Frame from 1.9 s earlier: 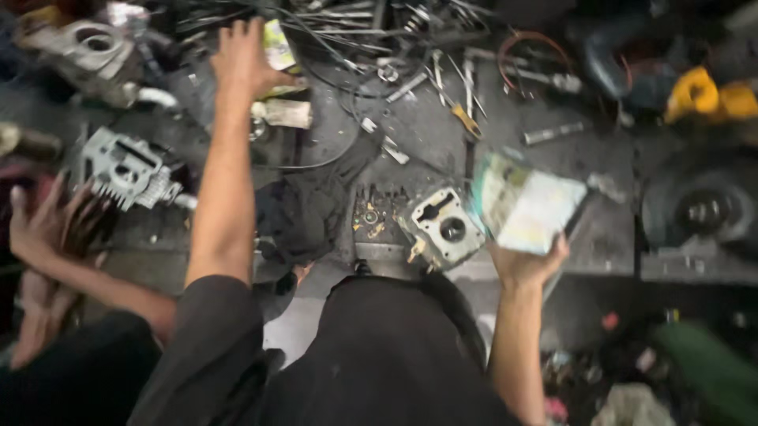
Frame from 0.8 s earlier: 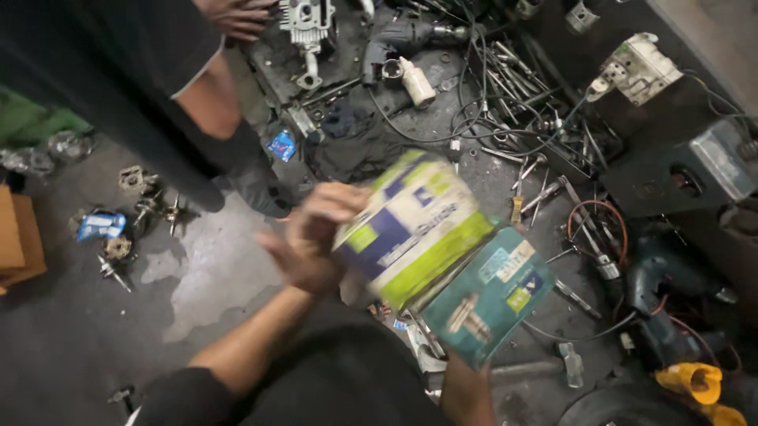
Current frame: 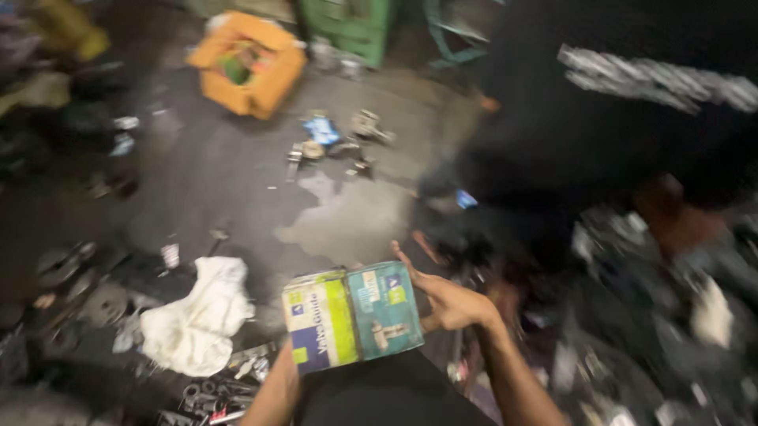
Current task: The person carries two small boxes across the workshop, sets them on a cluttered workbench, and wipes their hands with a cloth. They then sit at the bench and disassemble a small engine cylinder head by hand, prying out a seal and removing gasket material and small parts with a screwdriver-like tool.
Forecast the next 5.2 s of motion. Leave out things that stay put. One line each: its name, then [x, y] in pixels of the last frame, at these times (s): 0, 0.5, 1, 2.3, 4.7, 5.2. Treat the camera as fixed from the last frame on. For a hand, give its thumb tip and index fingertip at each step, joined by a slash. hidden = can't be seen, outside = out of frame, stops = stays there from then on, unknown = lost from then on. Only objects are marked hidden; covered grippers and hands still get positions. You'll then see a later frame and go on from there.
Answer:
green, white and navy valve guide box: [320, 322] [201, 291] [98, 267] outside hidden hidden
teal cardboard parts box: [385, 310] [214, 233] [115, 206] outside outside outside
left hand: [320, 280]/[342, 274] [179, 253]/[198, 236] [129, 244]/[143, 243] outside unknown
right hand: [417, 331]/[389, 260] [258, 237]/[226, 204] [160, 151]/[149, 130] outside outside outside

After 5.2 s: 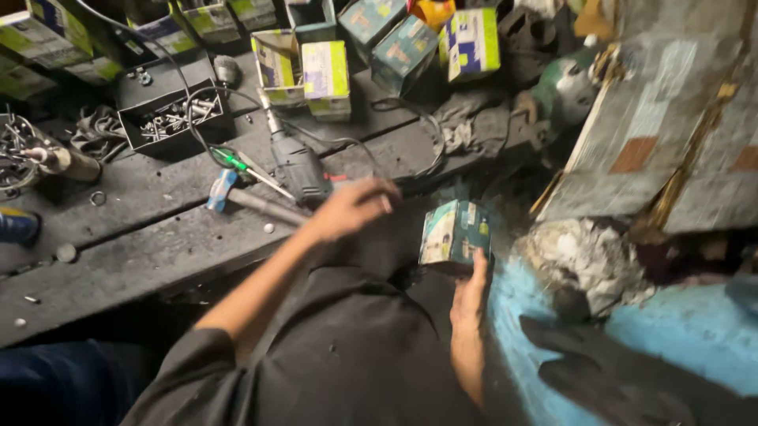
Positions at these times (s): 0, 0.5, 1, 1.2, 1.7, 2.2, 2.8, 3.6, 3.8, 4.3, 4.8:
teal cardboard parts box: [456, 235] [400, 136] [240, 50] outside [235, 20] outside outside outside outside outside hidden
left hand: [387, 202]/[393, 187] [383, 197]/[371, 163] [286, 199]/[274, 186] [274, 209]/[269, 199] [271, 228]/[267, 220] [341, 196]/[334, 185] [355, 323]/[345, 317] outside [264, 422]/[244, 414] [278, 328]/[268, 320] [281, 297]/[275, 280]
right hand: [481, 255]/[471, 244] [431, 148]/[426, 135] [273, 41]/[281, 42] outside [285, 17]/[294, 17] [402, 37]/[409, 17] [294, 194]/[277, 163] [245, 409]/outside [208, 131]/[188, 132] outside outside

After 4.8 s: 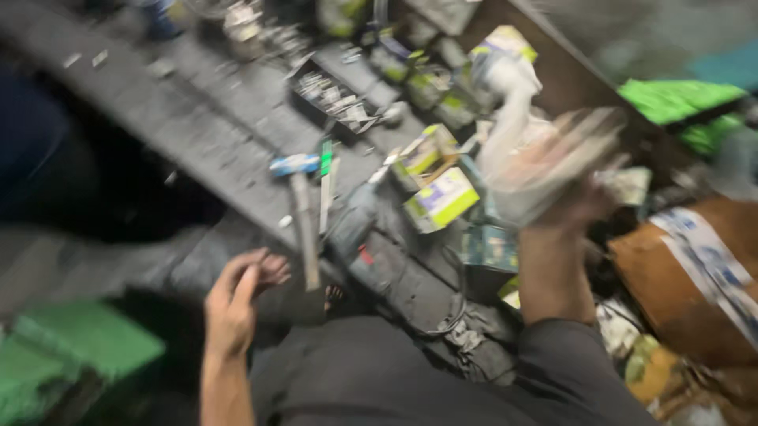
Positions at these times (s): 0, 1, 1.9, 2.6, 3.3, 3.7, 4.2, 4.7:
stained white wiping cloth: [539, 154] outside outside outside outside outside outside hidden
left hand: [252, 267]/[264, 252] outside outside outside outside outside outside unknown
right hand: [491, 154]/[505, 116] outside outside outside outside outside outside unknown

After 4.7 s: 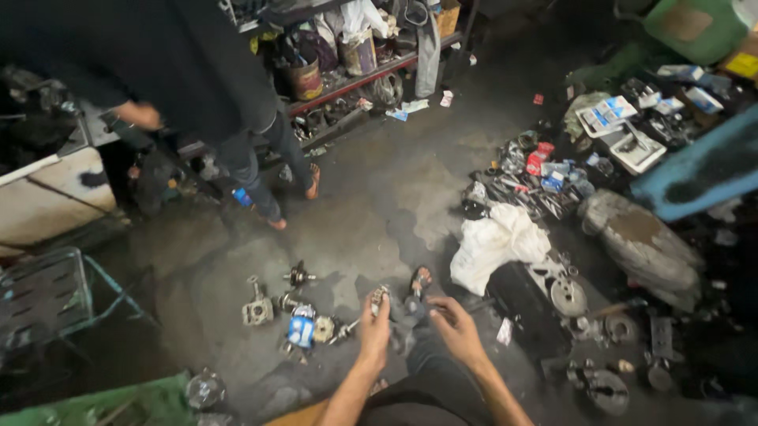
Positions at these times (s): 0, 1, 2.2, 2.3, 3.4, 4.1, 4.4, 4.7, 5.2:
left hand: [386, 288]/[385, 278] [388, 70]/[395, 72] outside outside outside outside outside outside outside
right hand: [423, 304]/[420, 292] [399, 85]/[396, 75] [411, 14]/[401, 29] [407, 7]/[398, 23] outside outside/[374, 2] outside outside outside

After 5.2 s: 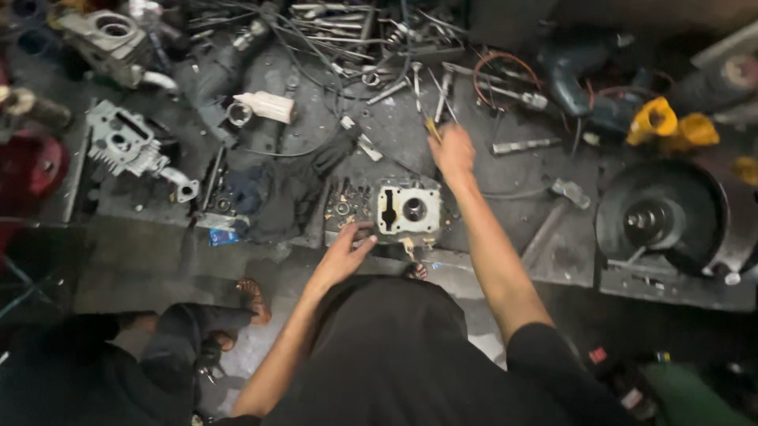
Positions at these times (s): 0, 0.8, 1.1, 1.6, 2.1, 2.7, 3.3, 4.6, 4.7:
yellow-handled scraper tool: [431, 127] [498, 180] hidden hidden hidden hidden hidden [445, 229] [455, 218]
left hand: [380, 234]/[375, 216] outside outside outside outside outside [533, 219]/[545, 248] [401, 252]/[370, 202] [402, 252]/[370, 201]
right hand: [424, 133]/[436, 125] [445, 208]/[438, 206] [439, 213]/[431, 212] [425, 235]/[417, 233] [422, 228]/[413, 225] [434, 230]/[425, 228] [455, 230]/[446, 227] [447, 235]/[445, 227] [449, 231]/[448, 222]

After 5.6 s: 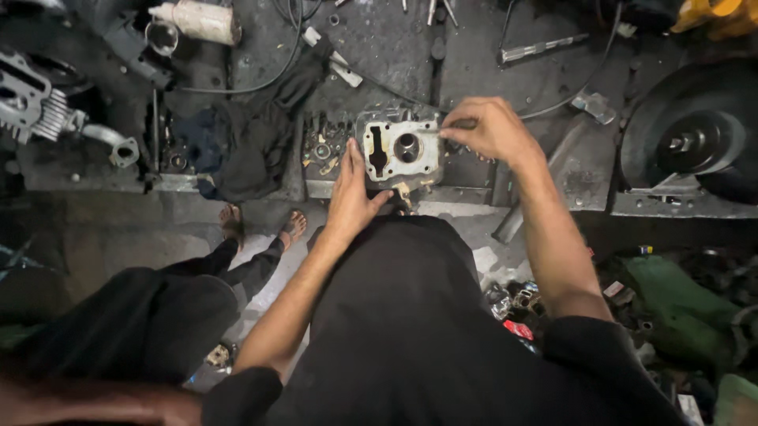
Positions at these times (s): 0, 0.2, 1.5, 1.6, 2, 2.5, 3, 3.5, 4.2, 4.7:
small square engine cylinder head: [402, 149] [400, 150] [386, 150] [395, 159] [396, 147] [408, 144] [399, 134] [410, 134] [428, 125] [417, 121]
yellow-handled scraper tool: [448, 127] [457, 124] [456, 174] [533, 151] [498, 163] [463, 155] [412, 167] [436, 151] [447, 141] [439, 131]
left hand: [391, 194]/[349, 139] [396, 205]/[350, 141] [468, 92]/[475, 98] [436, 93]/[437, 84] [424, 171]/[372, 118] [384, 168]/[410, 98] [387, 167]/[351, 112] [397, 167]/[361, 111] [408, 157]/[386, 96] [408, 149]/[379, 90]
right hand: [449, 133]/[451, 125] [446, 135]/[446, 123] [470, 161]/[462, 163] [531, 153]/[517, 149] [500, 167]/[495, 165] [454, 157]/[457, 147] [418, 160]/[417, 150] [438, 149]/[434, 138] [449, 140]/[451, 134] [445, 125]/[443, 117]

